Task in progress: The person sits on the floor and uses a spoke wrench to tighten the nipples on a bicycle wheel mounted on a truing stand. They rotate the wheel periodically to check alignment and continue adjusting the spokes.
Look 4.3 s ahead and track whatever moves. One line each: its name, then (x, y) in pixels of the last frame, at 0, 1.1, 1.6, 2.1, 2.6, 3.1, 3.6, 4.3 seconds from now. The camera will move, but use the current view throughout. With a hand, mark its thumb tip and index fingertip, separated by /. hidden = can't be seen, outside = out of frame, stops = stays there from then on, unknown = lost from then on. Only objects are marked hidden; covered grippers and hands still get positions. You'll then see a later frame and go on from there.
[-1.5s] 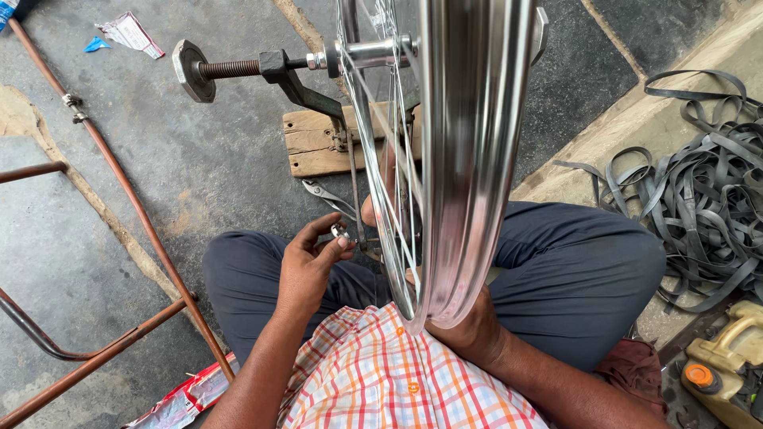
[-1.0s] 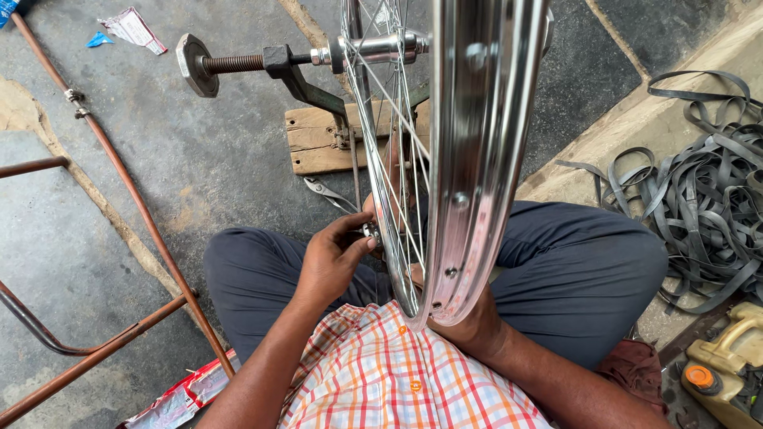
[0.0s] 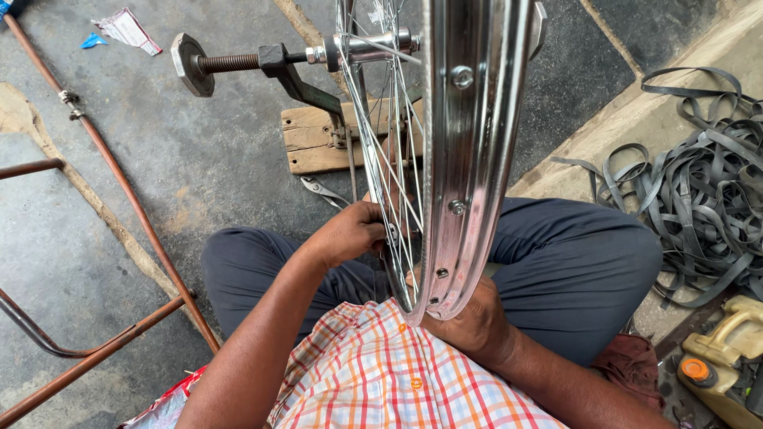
chrome spoked bicycle wheel: (444, 153) (436, 150) (429, 152) (433, 156) (432, 151) (429, 116) (428, 138) (436, 142)
small round metal spoke wrench: (390, 234) (387, 230) (385, 240) (383, 250) (388, 250) (394, 260) (350, 208) (379, 219)
left hand: (392, 229)/(402, 230) (388, 229)/(388, 221) (378, 220)/(379, 207) (384, 251)/(398, 236) (394, 255)/(408, 239) (400, 270)/(408, 255) (362, 221)/(356, 197) (386, 229)/(375, 213)
right hand: (407, 315)/(417, 289) (411, 299)/(412, 266) (407, 313)/(411, 282) (410, 327)/(420, 303) (409, 306)/(415, 287) (414, 314)/(416, 292) (409, 293)/(410, 280) (414, 290)/(411, 279)

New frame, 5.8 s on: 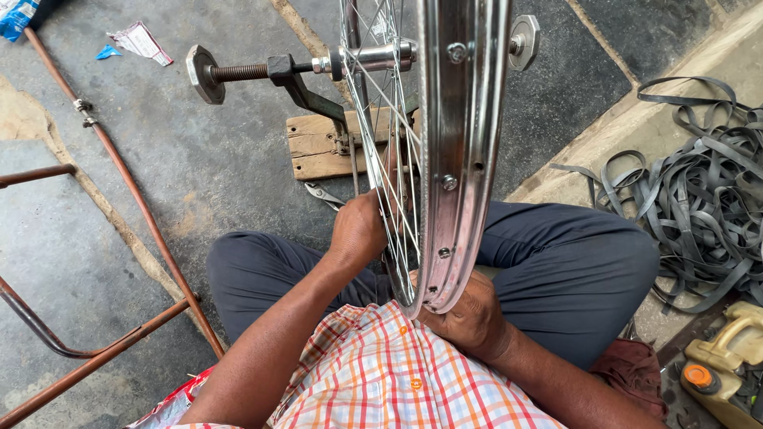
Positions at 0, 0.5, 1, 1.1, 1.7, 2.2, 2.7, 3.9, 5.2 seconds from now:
small round metal spoke wrench: hidden (392, 252) (390, 225) (387, 223) (371, 218) (382, 216) (385, 218) (341, 224) (339, 228)
left hand: (391, 215)/(383, 201) (392, 255)/(412, 245) (396, 232)/(391, 217) (394, 227)/(387, 213) (379, 223)/(370, 207) (387, 225)/(379, 209) (383, 223)/(382, 211) (339, 224)/(338, 213) (338, 229)/(336, 215)
right hand: (408, 310)/(417, 285) (414, 315)/(421, 291) (417, 292)/(417, 276) (417, 291)/(416, 270) (408, 300)/(410, 276) (411, 299)/(412, 278) (411, 301)/(414, 276) (426, 318)/(432, 300) (414, 304)/(413, 282)

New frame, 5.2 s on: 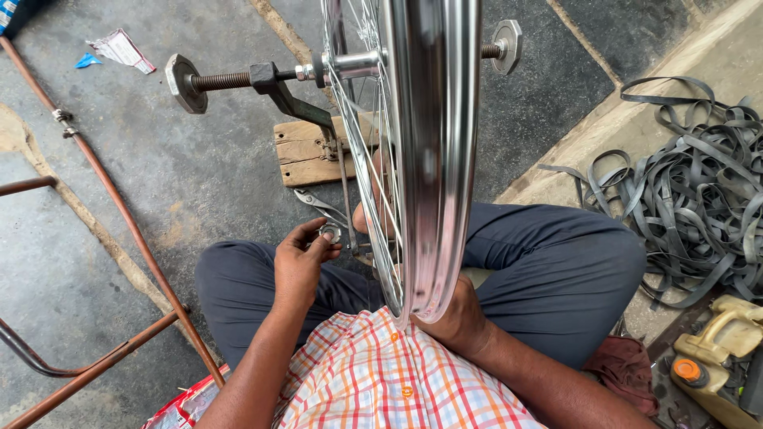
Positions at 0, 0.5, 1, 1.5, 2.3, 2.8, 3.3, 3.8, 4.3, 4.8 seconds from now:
small round metal spoke wrench: (329, 234) (366, 225) (368, 220) (377, 226) (363, 214) (353, 206) (374, 207) hidden hidden hidden
left hand: (328, 234)/(325, 221) (365, 230)/(363, 215) (370, 221)/(375, 216) (379, 235)/(384, 219) (391, 226)/(379, 210) (352, 208)/(353, 194) (375, 217)/(379, 213) (370, 217)/(376, 217) (385, 218)/(375, 208) (387, 218)/(380, 199)
right hand: (405, 308)/(403, 286) (405, 303)/(404, 276) (406, 306)/(410, 286) (407, 304)/(410, 289) (407, 305)/(415, 287) (404, 303)/(410, 286) (402, 312)/(409, 288) (401, 311)/(409, 285) (405, 310)/(415, 294) (402, 309)/(416, 295)

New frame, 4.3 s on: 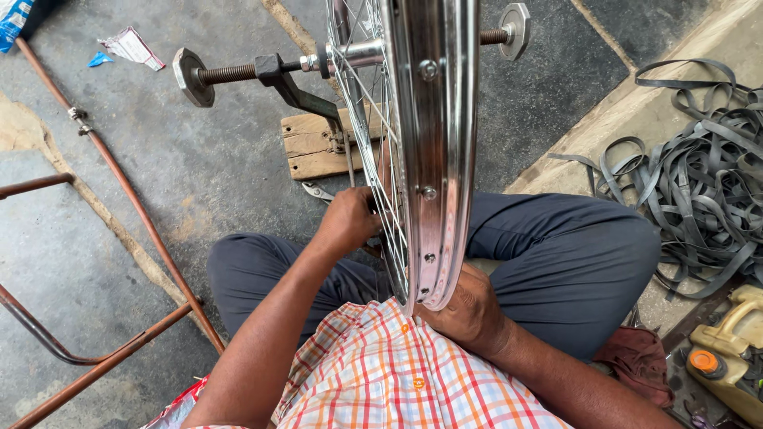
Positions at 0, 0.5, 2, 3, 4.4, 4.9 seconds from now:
left hand: (391, 213)/(381, 203) (392, 213)/(386, 194) (382, 226)/(372, 213) (370, 223)/(374, 216) (375, 220)/(373, 212) (384, 228)/(380, 220)
right hand: (410, 304)/(420, 288) (407, 303)/(421, 289) (402, 290)/(405, 263) (404, 291)/(402, 260) (408, 283)/(410, 268) (400, 294)/(404, 259)

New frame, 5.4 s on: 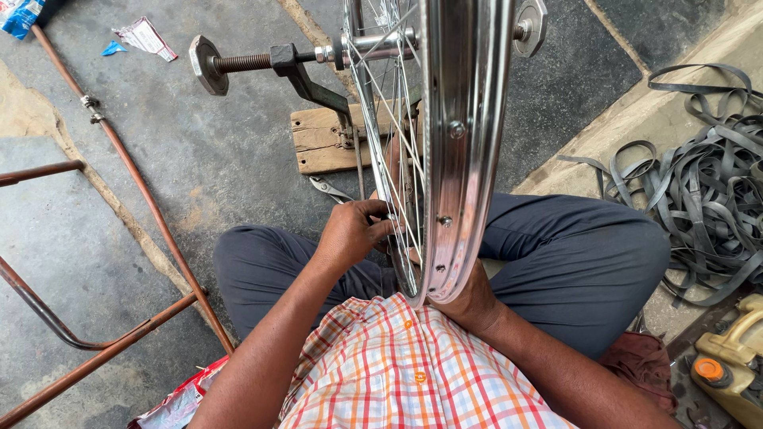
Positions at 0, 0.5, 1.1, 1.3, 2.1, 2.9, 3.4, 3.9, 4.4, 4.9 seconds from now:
chrome spoked bicycle wheel: (439, 143) (438, 146) (436, 142) (438, 144) (432, 143) (429, 143) (425, 144) (423, 143) (426, 143) (434, 143)
small round metal spoke wrench: (391, 219) (377, 210) (327, 230) (328, 229) (339, 230) (340, 229) (343, 226) (366, 228) (383, 215) (396, 223)
left hand: (398, 224)/(391, 212) (387, 218)/(379, 199) (329, 224)/(324, 209) (335, 229)/(327, 211) (344, 232)/(338, 215) (345, 234)/(342, 218) (348, 233)/(344, 216) (369, 236)/(367, 217) (385, 221)/(387, 202) (393, 221)/(397, 217)
right hand: (411, 290)/(414, 258) (412, 285)/(417, 249) (445, 331)/(469, 299) (419, 306)/(430, 284) (413, 304)/(426, 289) (416, 293)/(427, 277) (417, 295)/(424, 279) stops

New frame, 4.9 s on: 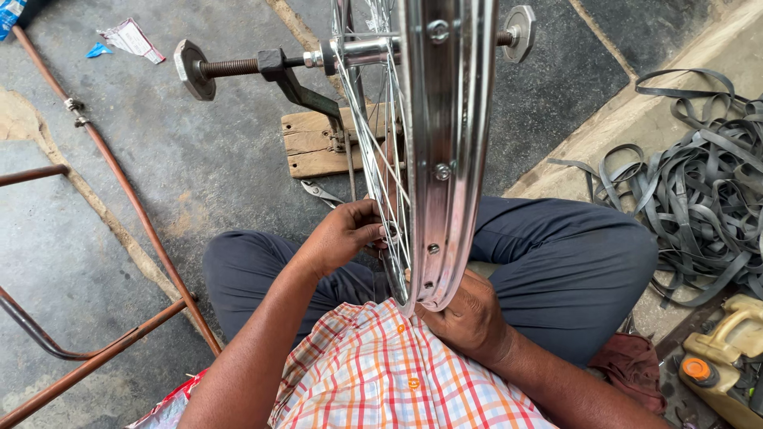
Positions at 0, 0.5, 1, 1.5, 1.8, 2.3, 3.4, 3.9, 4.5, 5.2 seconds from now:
small round metal spoke wrench: (389, 229) (379, 218) (370, 213) (360, 208) (374, 219) (378, 219) (342, 208) (345, 215) (340, 217) (372, 222)
left hand: (386, 227)/(390, 223) (385, 230)/(385, 215) (392, 218)/(375, 214) (360, 210)/(359, 202) (377, 223)/(372, 215) (380, 226)/(373, 212) (344, 212)/(341, 198) (346, 219)/(343, 205) (337, 218)/(336, 205) (373, 224)/(371, 211)
right hand: (410, 305)/(418, 291) (412, 299)/(416, 283) (411, 303)/(418, 286) (408, 301)/(406, 270) (407, 299)/(407, 269) (406, 297)/(407, 270) (410, 294)/(419, 277) (409, 294)/(410, 273) (408, 309)/(418, 290) (404, 311)/(416, 298)

